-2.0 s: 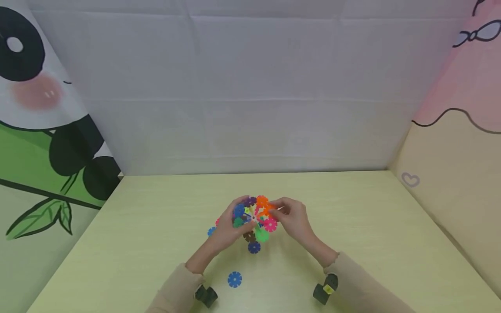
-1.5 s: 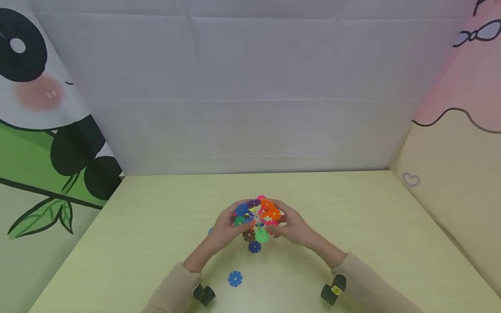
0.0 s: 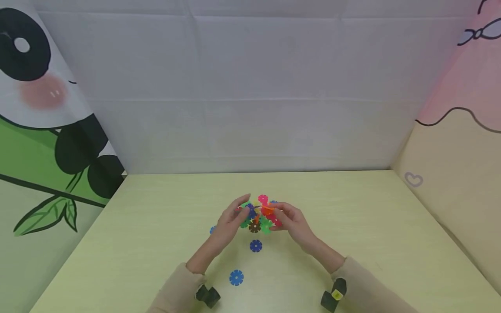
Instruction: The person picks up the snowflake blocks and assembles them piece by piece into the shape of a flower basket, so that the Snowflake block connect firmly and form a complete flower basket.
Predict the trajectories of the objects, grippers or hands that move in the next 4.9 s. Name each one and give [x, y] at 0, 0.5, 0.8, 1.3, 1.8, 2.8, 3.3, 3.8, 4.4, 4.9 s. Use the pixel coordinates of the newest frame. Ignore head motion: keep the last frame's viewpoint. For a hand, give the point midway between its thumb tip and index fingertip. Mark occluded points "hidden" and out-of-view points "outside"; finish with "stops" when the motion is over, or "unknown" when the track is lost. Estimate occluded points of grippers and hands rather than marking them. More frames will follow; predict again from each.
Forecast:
multicolored snowflake block assembly: [260, 217] [261, 211] [261, 212] [259, 216] [258, 221] [256, 227] [245, 226] [237, 228] [248, 225] [254, 226]
white snowflake block: hidden hidden hidden hidden hidden hidden [284, 207] [285, 208] [277, 200] [264, 200]
left hand: [243, 202] [250, 209] [250, 210] [248, 211] [250, 215] [253, 222] [240, 218] [232, 219] [239, 212] [247, 212]
right hand: [263, 208] [266, 205] [264, 208] [260, 213] [260, 218] [258, 219] [266, 206] [278, 207] [270, 199] [257, 196]

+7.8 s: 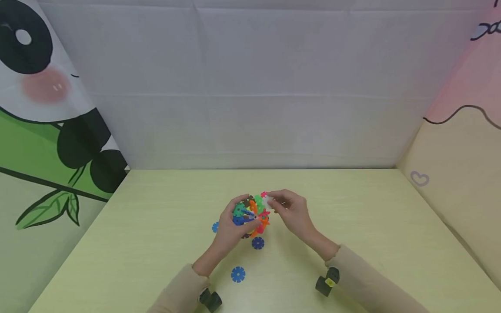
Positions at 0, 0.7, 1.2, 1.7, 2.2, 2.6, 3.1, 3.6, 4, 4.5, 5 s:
white snowflake block: [268, 203] [269, 205] [267, 207] [267, 207] [266, 207] [269, 201] [264, 201] [254, 194] [256, 196] [259, 191] [260, 191]
left hand: [248, 206] [247, 207] [247, 206] [247, 207] [247, 208] [249, 205] [244, 207] [235, 202] [238, 204] [242, 200] [244, 201]
right hand: [260, 199] [260, 205] [258, 207] [259, 207] [258, 209] [261, 202] [261, 193] [270, 201] [272, 203] [270, 196] [266, 197]

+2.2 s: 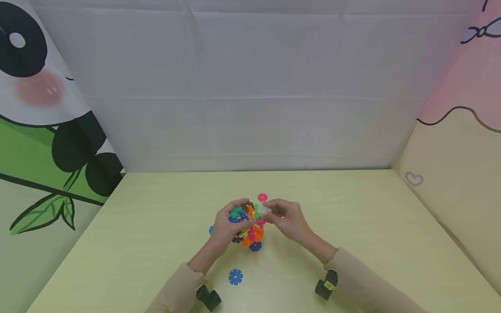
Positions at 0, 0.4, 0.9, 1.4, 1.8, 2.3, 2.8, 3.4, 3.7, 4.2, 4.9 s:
multicolored snowflake block assembly: [248, 223] [249, 216] [247, 219] [242, 216] [245, 217] [251, 214] [252, 213] [253, 211] [256, 208] [259, 222] [237, 217]
white snowflake block: [264, 209] [267, 203] [261, 202] [251, 195] [254, 197] [256, 192] [258, 193] [261, 193] [262, 190] [255, 204] [229, 201]
blue snowflake block: hidden hidden hidden [273, 203] [276, 205] [274, 200] [271, 201] [269, 201] [273, 195] [267, 202] [243, 198]
left hand: [245, 210] [246, 207] [242, 209] [233, 204] [236, 206] [240, 202] [242, 202] [244, 202] [243, 199] [250, 213] [227, 210]
right hand: [256, 211] [258, 203] [259, 195] [268, 203] [270, 204] [267, 197] [264, 198] [263, 199] [266, 194] [260, 199] [260, 203]

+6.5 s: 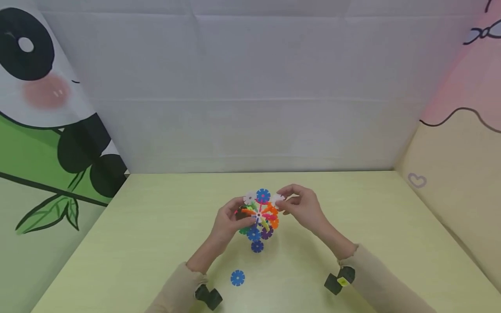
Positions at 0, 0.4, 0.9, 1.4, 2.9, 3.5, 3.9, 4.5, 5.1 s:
multicolored snowflake block assembly: [259, 216] [259, 216] [255, 210] [255, 214] [260, 221] [243, 216] [233, 218] [247, 217] [251, 218]
white snowflake block: [250, 198] [251, 200] [246, 195] [247, 201] [249, 214] [228, 209] [220, 211] [231, 210] [235, 214]
blue snowflake block: [263, 196] [264, 196] [260, 191] [259, 196] [256, 203] [235, 199] [226, 201] [238, 201] [241, 203]
white snowflake block: [277, 200] [276, 202] [271, 196] [269, 201] [265, 202] [247, 197] [239, 198] [251, 198] [255, 198]
green snowflake block: [262, 219] [262, 219] [262, 219] [262, 219] [262, 219] [262, 219] [262, 219] [270, 204] [267, 205]
left hand: [246, 209] [247, 209] [247, 202] [247, 206] [252, 207] [231, 205] [222, 205] [233, 204] [240, 207]
right hand: [269, 199] [268, 202] [263, 197] [261, 200] [261, 200] [259, 204] [254, 219] [263, 201] [260, 204]

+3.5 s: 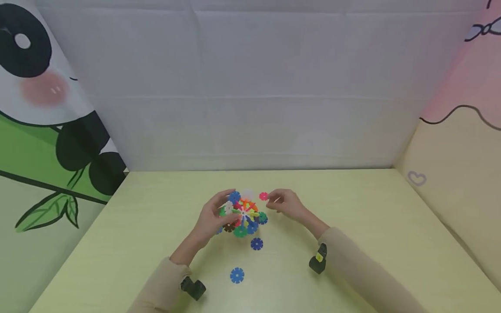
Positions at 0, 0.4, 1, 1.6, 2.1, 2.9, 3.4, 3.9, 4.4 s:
white snowflake block: [228, 207] [220, 209] [231, 208] [235, 212] [236, 216] [236, 219] [233, 211] [236, 214] [237, 219]
blue snowflake block: [235, 197] [226, 199] [238, 198] [241, 201] [239, 203] [239, 207] [238, 200] [241, 203] [241, 207]
green snowflake block: [262, 217] [261, 217] [269, 202] [267, 203] [264, 202] [264, 205] [263, 202] [263, 204] [262, 207]
left hand: [231, 203] [222, 203] [233, 202] [240, 205] [243, 207] [243, 210] [240, 206] [241, 209] [243, 214]
right hand: [259, 202] [254, 216] [263, 199] [260, 202] [258, 200] [257, 204] [258, 201] [257, 203] [256, 207]

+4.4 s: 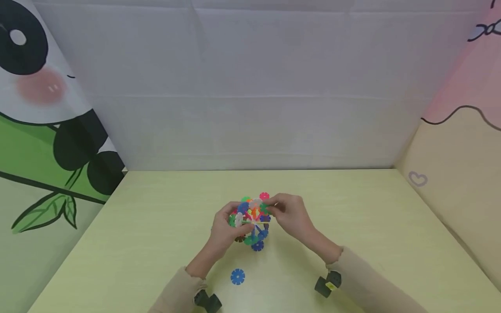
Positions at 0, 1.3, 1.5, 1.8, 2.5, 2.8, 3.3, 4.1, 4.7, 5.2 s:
multicolored snowflake block assembly: [250, 221] [255, 217] [254, 217] [251, 213] [253, 218] [251, 222] [228, 218] [233, 217] [251, 217] [253, 221]
white snowflake block: [239, 219] [245, 231] [244, 230] [241, 225] [250, 238] [247, 240] [224, 234] [228, 234] [245, 234] [246, 237]
blue snowflake block: [243, 208] [241, 215] [240, 213] [236, 209] [238, 225] [237, 233] [216, 229] [216, 229] [235, 227] [237, 229]
white snowflake block: [254, 203] [248, 205] [249, 204] [244, 199] [238, 212] [236, 215] [213, 211] [216, 210] [234, 208] [238, 210]
green snowflake block: [265, 208] [261, 201] [261, 201] [257, 196] [249, 202] [246, 206] [222, 202] [226, 201] [245, 200] [249, 203]
dark blue snowflake block: [267, 218] [267, 218] [267, 218] [267, 218] [267, 218] [267, 218] [267, 218] [264, 207] [263, 198] [262, 205]
left hand: [244, 215] [239, 211] [238, 210] [234, 206] [243, 210] [240, 211] [217, 207] [220, 207] [237, 205] [240, 206]
right hand: [258, 208] [256, 200] [256, 199] [259, 205] [255, 211] [253, 214] [259, 215] [256, 207] [254, 195] [253, 202]

